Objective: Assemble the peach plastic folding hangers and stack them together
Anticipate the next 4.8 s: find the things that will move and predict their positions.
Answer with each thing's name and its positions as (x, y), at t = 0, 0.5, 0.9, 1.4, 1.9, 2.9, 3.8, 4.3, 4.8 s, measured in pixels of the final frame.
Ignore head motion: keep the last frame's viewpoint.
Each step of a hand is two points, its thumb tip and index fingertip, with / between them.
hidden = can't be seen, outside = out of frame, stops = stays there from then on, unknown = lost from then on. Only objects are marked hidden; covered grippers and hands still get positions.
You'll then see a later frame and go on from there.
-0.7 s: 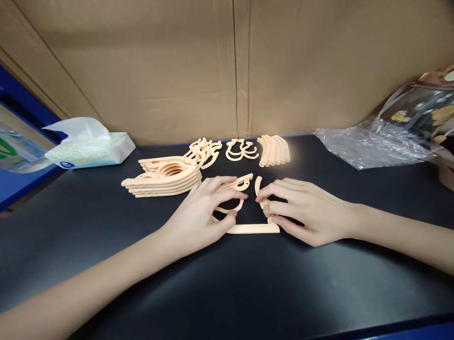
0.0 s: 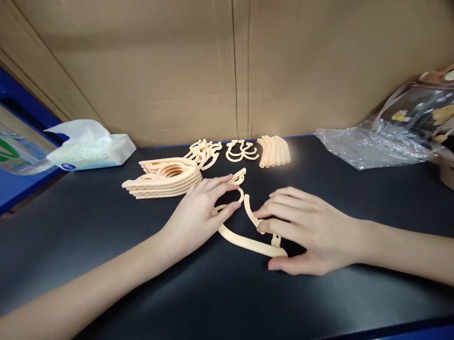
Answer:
peach folding hanger: (246, 217) (246, 208) (250, 204) (250, 204) (255, 203) (251, 215) (209, 156) (163, 162) (163, 165)
left hand: (240, 203)/(242, 189) (231, 195)/(241, 187) (234, 198)/(245, 190) (228, 198)/(242, 188) (234, 203)/(244, 186) (255, 242)/(254, 190) (218, 185)/(208, 119) (161, 174)/(160, 143) (165, 175)/(166, 150)
right hand: (269, 265)/(262, 235) (281, 225)/(258, 225) (283, 200)/(259, 201) (274, 192)/(268, 194) (270, 192)/(268, 191) (269, 187)/(267, 192) (277, 179)/(273, 190) (268, 211)/(254, 190) (269, 212)/(254, 191)

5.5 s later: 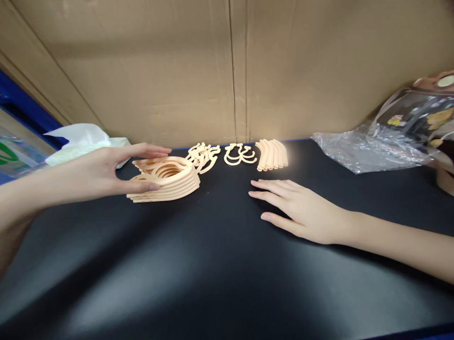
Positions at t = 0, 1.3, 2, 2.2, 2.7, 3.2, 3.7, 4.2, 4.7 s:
left hand: (162, 180)/(166, 154) (159, 188)/(159, 154) (233, 231)/(245, 193) (233, 231)/(242, 195) (234, 232)/(241, 196) unknown
right hand: (265, 216)/(251, 195) (265, 217)/(251, 195) (264, 216)/(251, 194) (265, 216)/(251, 194) (272, 190)/(260, 183) (282, 165)/(277, 155) (265, 141)/(284, 137) (275, 150)/(279, 145) (276, 155)/(287, 159)

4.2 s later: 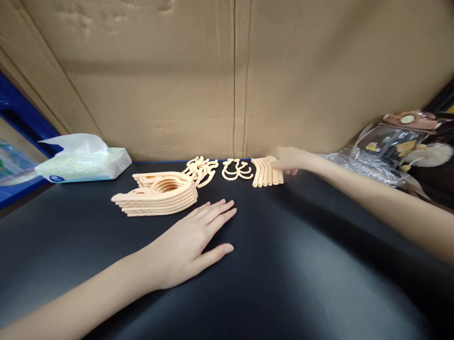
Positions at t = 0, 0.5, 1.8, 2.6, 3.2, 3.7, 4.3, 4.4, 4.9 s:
long curved peach hanger arm: hidden (289, 185) (255, 249) stops
long curved peach hanger arm: hidden (292, 183) (253, 241) stops
peach hanger hook: hidden hidden hidden (241, 173) (241, 174) (257, 213) (264, 212) stops
left hand: (230, 249)/(240, 212) (230, 247)/(237, 205) (233, 271)/(233, 246) (238, 287)/(233, 248) (235, 284)/(240, 238) (235, 282)/(242, 236) stops
right hand: (271, 168)/(275, 164) (274, 176)/(283, 180) (253, 254)/(241, 245) (260, 176)/(266, 184) (241, 176)/(244, 178) (269, 221)/(272, 227) (275, 219)/(279, 226) (275, 219)/(278, 225) (271, 220)/(277, 224)

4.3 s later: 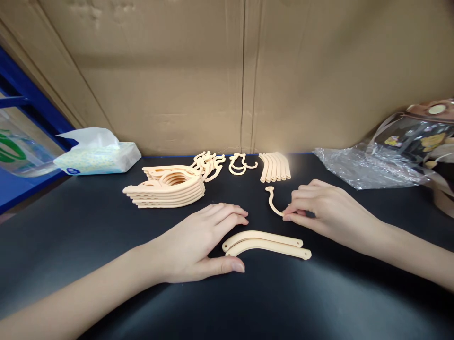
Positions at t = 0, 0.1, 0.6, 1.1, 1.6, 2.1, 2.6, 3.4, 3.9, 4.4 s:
small notched peach hanger end piece: hidden hidden hidden hidden hidden hidden hidden (205, 164) (213, 154) (240, 198)
left hand: (246, 271)/(251, 228) (246, 272)/(251, 229) (245, 272)/(251, 229) (246, 271)/(252, 229) (247, 271)/(252, 229) (252, 244)/(254, 210) (213, 156)/(204, 155) (212, 162)/(201, 163) (222, 151)/(214, 156) (249, 187)/(243, 186)
right hand: (285, 213)/(290, 221) (285, 213)/(288, 220) (281, 215)/(287, 219) (280, 214)/(287, 219) (280, 215)/(288, 219) (280, 215)/(286, 218) (280, 214)/(288, 217) (283, 198)/(287, 207) (283, 199)/(290, 208) (285, 200)/(291, 208)

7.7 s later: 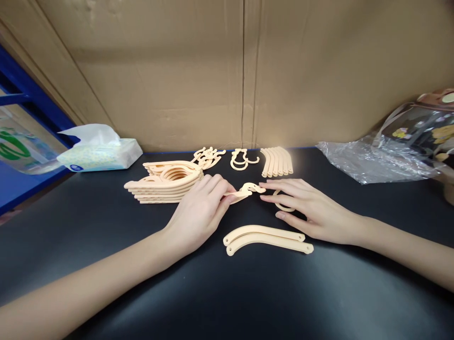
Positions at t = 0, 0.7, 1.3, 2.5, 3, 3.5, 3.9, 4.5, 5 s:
left hand: (235, 195)/(234, 198) (234, 204)/(233, 205) (233, 207)/(249, 202) (236, 209)/(248, 198) (237, 209)/(248, 197) (237, 209)/(248, 196) (236, 205)/(249, 199) (248, 246)/(246, 237) (248, 250)/(247, 240)
right hand: (279, 213)/(259, 199) (278, 215)/(259, 194) (282, 212)/(258, 197) (280, 202)/(265, 189) (278, 212)/(261, 191) (279, 205)/(265, 192) (287, 190)/(275, 186) (293, 186)/(276, 186) (291, 190)/(282, 189)

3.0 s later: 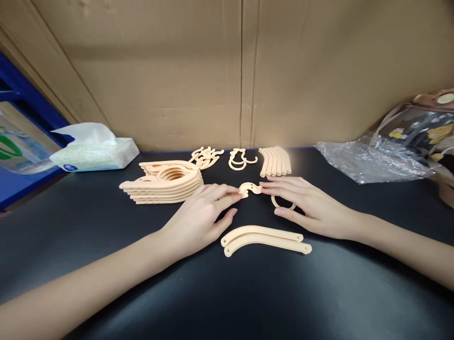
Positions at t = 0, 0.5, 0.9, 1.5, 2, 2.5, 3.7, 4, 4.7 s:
long curved peach hanger arm: (267, 240) (267, 240) (267, 240) (267, 240) (267, 240) (267, 240) (272, 251) (273, 251) (270, 254)
long curved peach hanger arm: (262, 230) (262, 230) (262, 230) (262, 230) (262, 230) (262, 230) (276, 231) stops
peach hanger hook: (273, 200) (273, 200) (273, 200) (274, 198) (276, 200) (280, 200) (291, 195) stops
left hand: (234, 209)/(246, 197) (235, 209)/(246, 197) (233, 206)/(247, 199) (246, 247)/(244, 239) (246, 252)/(244, 241) (246, 253)/(245, 243) (255, 281)/(275, 242) (253, 280)/(275, 241) (251, 268)/(252, 255)
right hand: (276, 213)/(259, 191) (277, 206)/(264, 193) (286, 190)/(273, 186) (291, 186)/(274, 186) (290, 190)/(281, 189) (284, 194)/(285, 199) (282, 199)/(280, 202) stops

